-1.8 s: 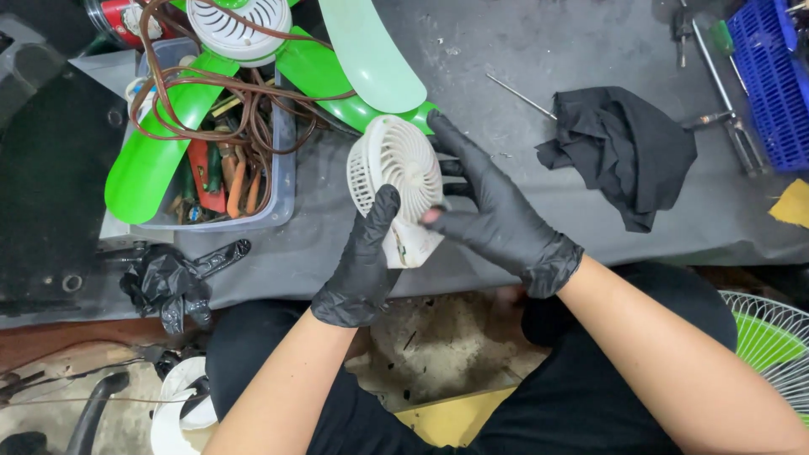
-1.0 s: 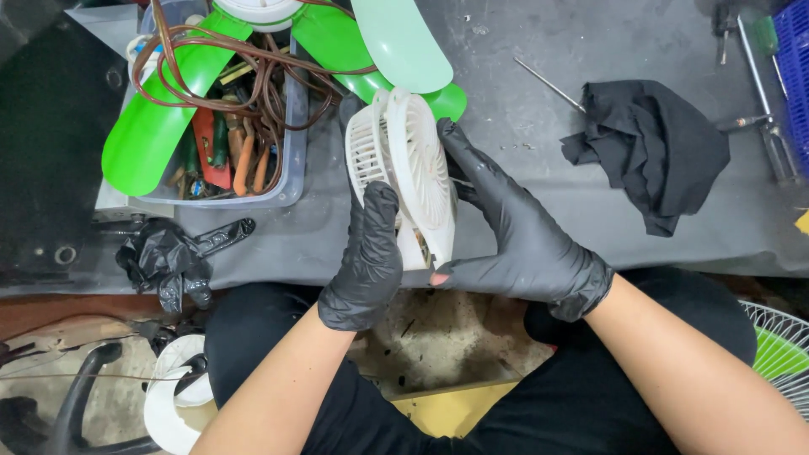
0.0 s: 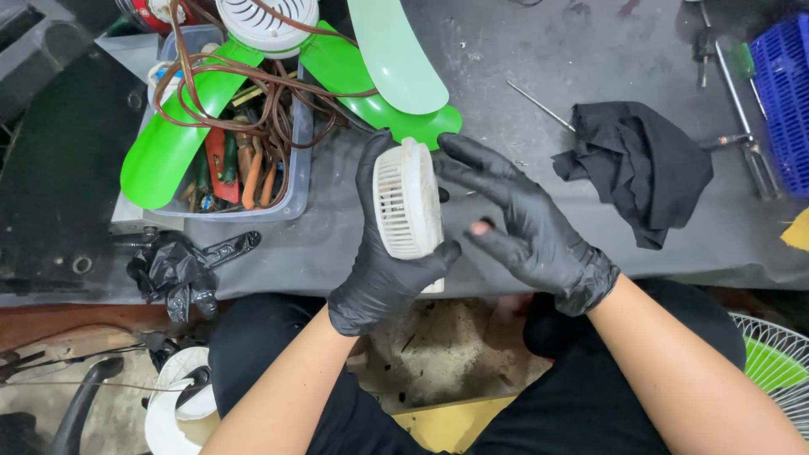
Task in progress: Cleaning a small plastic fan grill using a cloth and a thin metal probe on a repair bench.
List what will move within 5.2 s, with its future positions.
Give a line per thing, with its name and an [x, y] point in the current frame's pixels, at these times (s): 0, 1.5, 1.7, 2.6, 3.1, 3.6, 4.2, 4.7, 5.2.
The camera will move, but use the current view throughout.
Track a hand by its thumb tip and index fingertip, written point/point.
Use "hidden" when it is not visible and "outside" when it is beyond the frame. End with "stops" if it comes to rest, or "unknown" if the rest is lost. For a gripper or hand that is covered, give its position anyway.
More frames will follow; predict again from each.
small white plastic fan: [408, 206] [421, 205] [395, 184] [413, 190] [407, 188] [411, 189] [435, 213] stops
long thin screwdriver with orange handle: [559, 119] [559, 119] [559, 119] [559, 119] [559, 119] [559, 119] [559, 119] [588, 116] [671, 24]
left hand: [451, 239]/[384, 146] [428, 195]/[414, 165] [405, 164]/[379, 127] [419, 172]/[399, 156] [404, 178]/[384, 149] [410, 182]/[390, 155] [439, 199]/[408, 175] [426, 202]/[424, 166] [521, 155]/[505, 152]
right hand: [467, 228]/[436, 167] [530, 124]/[511, 116] [561, 122]/[552, 121] [517, 165]/[518, 153] [540, 119]/[540, 123] [555, 108]/[549, 102] [551, 139]/[544, 135] [581, 126]/[581, 111] [641, 70]/[633, 68]

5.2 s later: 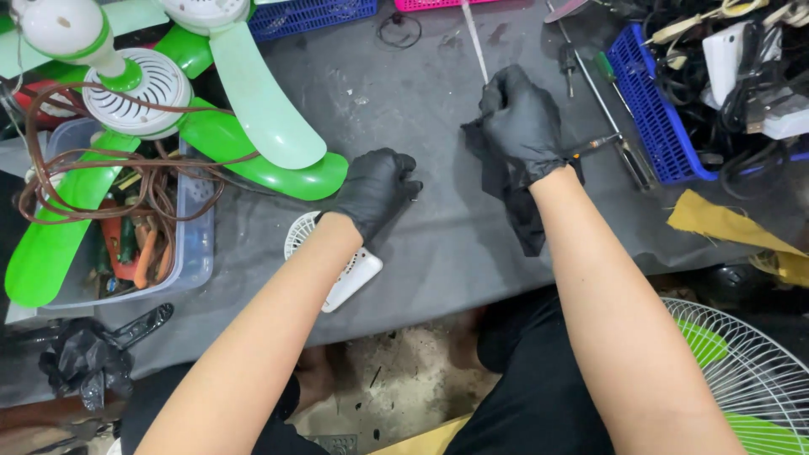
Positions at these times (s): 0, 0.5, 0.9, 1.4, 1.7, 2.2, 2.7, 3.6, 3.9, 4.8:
small white plastic fan: [331, 259] [331, 259] [331, 259] [331, 259] [331, 259] [331, 259] [331, 259] [330, 258] [337, 261] [228, 213]
long thin screwdriver with orange handle: [483, 66] [501, 89] [447, 85] [307, 194] [289, 201] [291, 199] [296, 205] [454, 181] [471, 182] [397, 196]
black cloth: [512, 187] [488, 163] stops
tiny metal screw: hidden hidden hidden [238, 204] [224, 212] [222, 208] [223, 210] [358, 184] [375, 180] [305, 188]
left hand: [414, 188]/[399, 188] [410, 182]/[414, 183] [308, 173]/[305, 160] [215, 207]/[220, 188] [214, 215]/[220, 186] [213, 217]/[218, 187] [214, 216]/[213, 201] [343, 278]/[298, 244] [351, 275]/[306, 234] [261, 222]/[181, 187]
right hand: [497, 98]/[492, 96] [518, 63]/[509, 64] [458, 91]/[446, 85] [383, 195]/[366, 189] [364, 203]/[352, 198] [367, 199]/[360, 198] [371, 207]/[359, 200] [516, 184]/[509, 169] [528, 190]/[523, 179] [460, 201]/[452, 196]

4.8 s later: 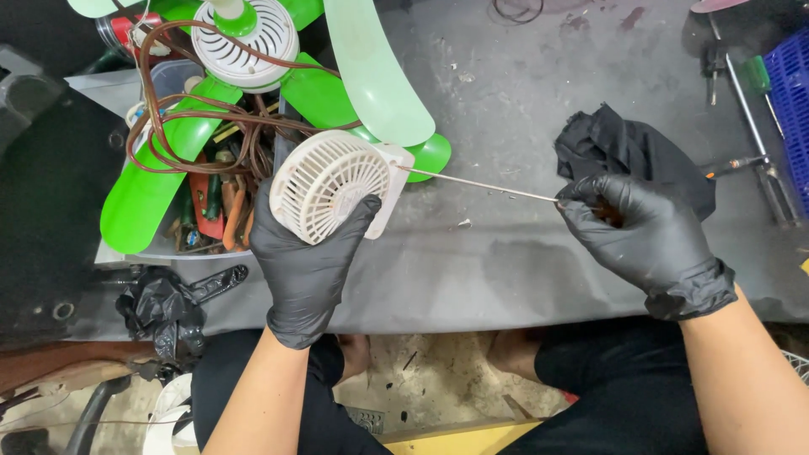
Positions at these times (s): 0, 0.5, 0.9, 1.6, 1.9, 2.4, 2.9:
small white plastic fan: [339, 186] [347, 192] [347, 189] [346, 190] [342, 189] [399, 228] [407, 254]
long thin screwdriver with orange handle: [518, 192] [520, 191] [519, 191] [524, 190] [529, 188] [545, 184] [564, 177]
tiny metal screw: [401, 166] [408, 166] [407, 167] [409, 168] [417, 169] [436, 165] [459, 156]
left hand: [369, 200]/[296, 150] [377, 200]/[309, 161] [378, 200]/[304, 150] [372, 201]/[314, 147] [368, 199]/[311, 149] [415, 233]/[394, 184] [417, 256]/[393, 226]
right hand: [575, 205]/[567, 198] [577, 200]/[569, 197] [573, 200]/[569, 199] [574, 195]/[573, 191] [575, 194]/[577, 187] [587, 195]/[589, 188] [622, 196]/[614, 195]

